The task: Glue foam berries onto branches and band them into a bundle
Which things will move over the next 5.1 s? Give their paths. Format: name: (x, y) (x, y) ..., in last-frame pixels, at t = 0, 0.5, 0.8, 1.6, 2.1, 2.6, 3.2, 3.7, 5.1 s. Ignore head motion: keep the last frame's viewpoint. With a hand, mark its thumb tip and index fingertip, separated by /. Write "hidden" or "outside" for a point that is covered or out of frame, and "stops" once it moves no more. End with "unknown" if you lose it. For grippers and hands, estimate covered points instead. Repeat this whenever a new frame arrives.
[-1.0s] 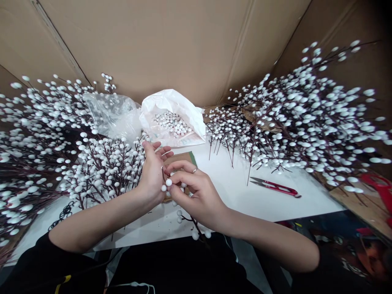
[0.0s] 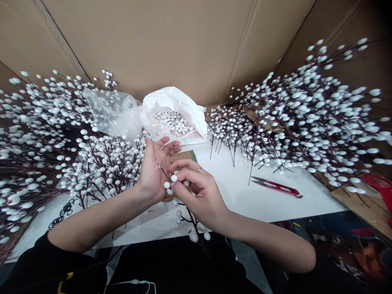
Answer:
single white berry branch: (189, 212) (190, 213) (189, 213) (193, 210) (209, 189) (208, 186) (202, 184) (202, 187) (193, 190)
white foam berry: hidden hidden hidden hidden (190, 148) (173, 143) (163, 143) (169, 145) (173, 152)
left hand: (145, 136)/(168, 139) (144, 136)/(169, 139) (145, 136)/(169, 140) (147, 134)/(171, 139) (190, 148)/(188, 148) (182, 144)/(173, 145) (168, 145)/(165, 141) (171, 145)/(169, 142) (175, 153)/(174, 148)
right hand: (172, 183)/(171, 190) (172, 184)/(169, 191) (171, 186)/(168, 192) (175, 181)/(172, 190) (205, 152)/(200, 159) (200, 145)/(196, 153) (191, 152)/(192, 152) (190, 158)/(190, 161) (185, 158)/(188, 153)

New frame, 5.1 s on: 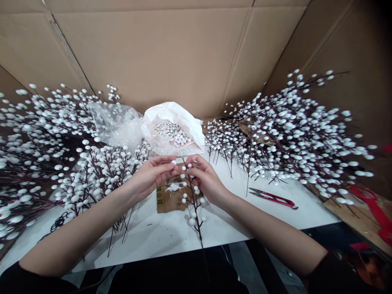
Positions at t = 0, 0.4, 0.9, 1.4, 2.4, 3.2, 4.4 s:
single white berry branch: (194, 202) (199, 200) (199, 200) (198, 203) (201, 203) (202, 204) (198, 207)
white foam berry: (174, 163) (175, 162) (179, 163) (179, 164) (179, 163) (180, 166) (181, 168)
left hand: (176, 164)/(175, 159) (178, 164)/(175, 159) (182, 164)/(179, 161) (183, 164)/(181, 162) (180, 162)/(180, 160) (183, 167)/(180, 164) (188, 169)/(182, 166)
right hand: (186, 169)/(188, 164) (187, 163)/(186, 165) (185, 166)/(190, 171) (183, 169)/(190, 174) (188, 169)/(188, 173) (188, 170)/(191, 176) (186, 171)/(189, 177)

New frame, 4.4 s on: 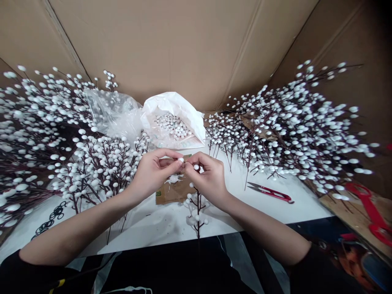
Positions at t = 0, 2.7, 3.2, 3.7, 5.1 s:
bundle of white berry branches: (103, 169) (94, 172) (90, 175) (86, 176) (131, 168)
left hand: (188, 161)/(183, 159) (93, 203)/(103, 194) (95, 206)/(105, 211) (93, 221)/(110, 208) (112, 217)/(120, 210)

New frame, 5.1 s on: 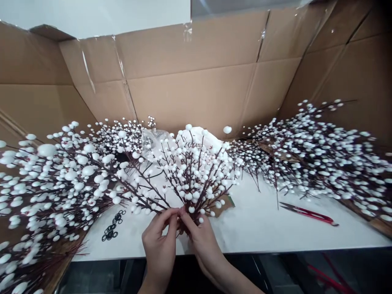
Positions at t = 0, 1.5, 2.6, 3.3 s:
bundle of white berry branches: (187, 178) (200, 176) (229, 168) (212, 124)
left hand: (175, 213)/(178, 210) (180, 209)/(184, 216) (172, 194)/(172, 211) (196, 161)/(195, 163)

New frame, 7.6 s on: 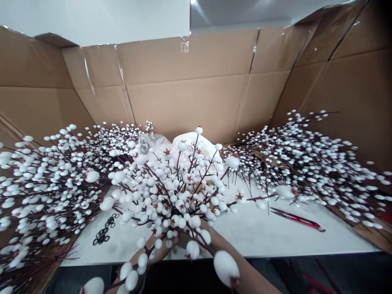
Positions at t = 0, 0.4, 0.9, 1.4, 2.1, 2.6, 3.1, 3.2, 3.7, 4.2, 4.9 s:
bundle of white berry branches: (171, 192) (180, 182) (191, 168) (191, 167) (179, 163) (183, 161) (186, 157) (191, 147) (171, 154) (173, 148) (195, 145)

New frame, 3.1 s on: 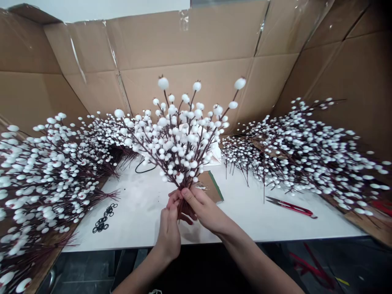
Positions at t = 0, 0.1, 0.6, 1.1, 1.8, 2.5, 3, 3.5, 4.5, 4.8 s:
bundle of white berry branches: (183, 147) (187, 136) (167, 144) (169, 137) (191, 134) (184, 136) (203, 134) (171, 142) (171, 161) (197, 175)
left hand: (176, 201)/(192, 203) (167, 207)/(180, 205) (181, 184)/(197, 185) (189, 174)/(194, 177) (171, 163)/(177, 164) (176, 165)/(179, 163) (163, 180)/(166, 179) (191, 198)/(207, 191) (190, 147)/(194, 152) (193, 140)/(198, 154)
right hand: (181, 185)/(176, 207) (187, 178)/(185, 200) (178, 197)/(187, 220) (184, 196)/(191, 209) (199, 181)/(204, 188) (200, 190)/(207, 200) (199, 176)/(204, 187) (187, 194)/(193, 211) (209, 145)/(220, 136) (204, 148)/(199, 121)

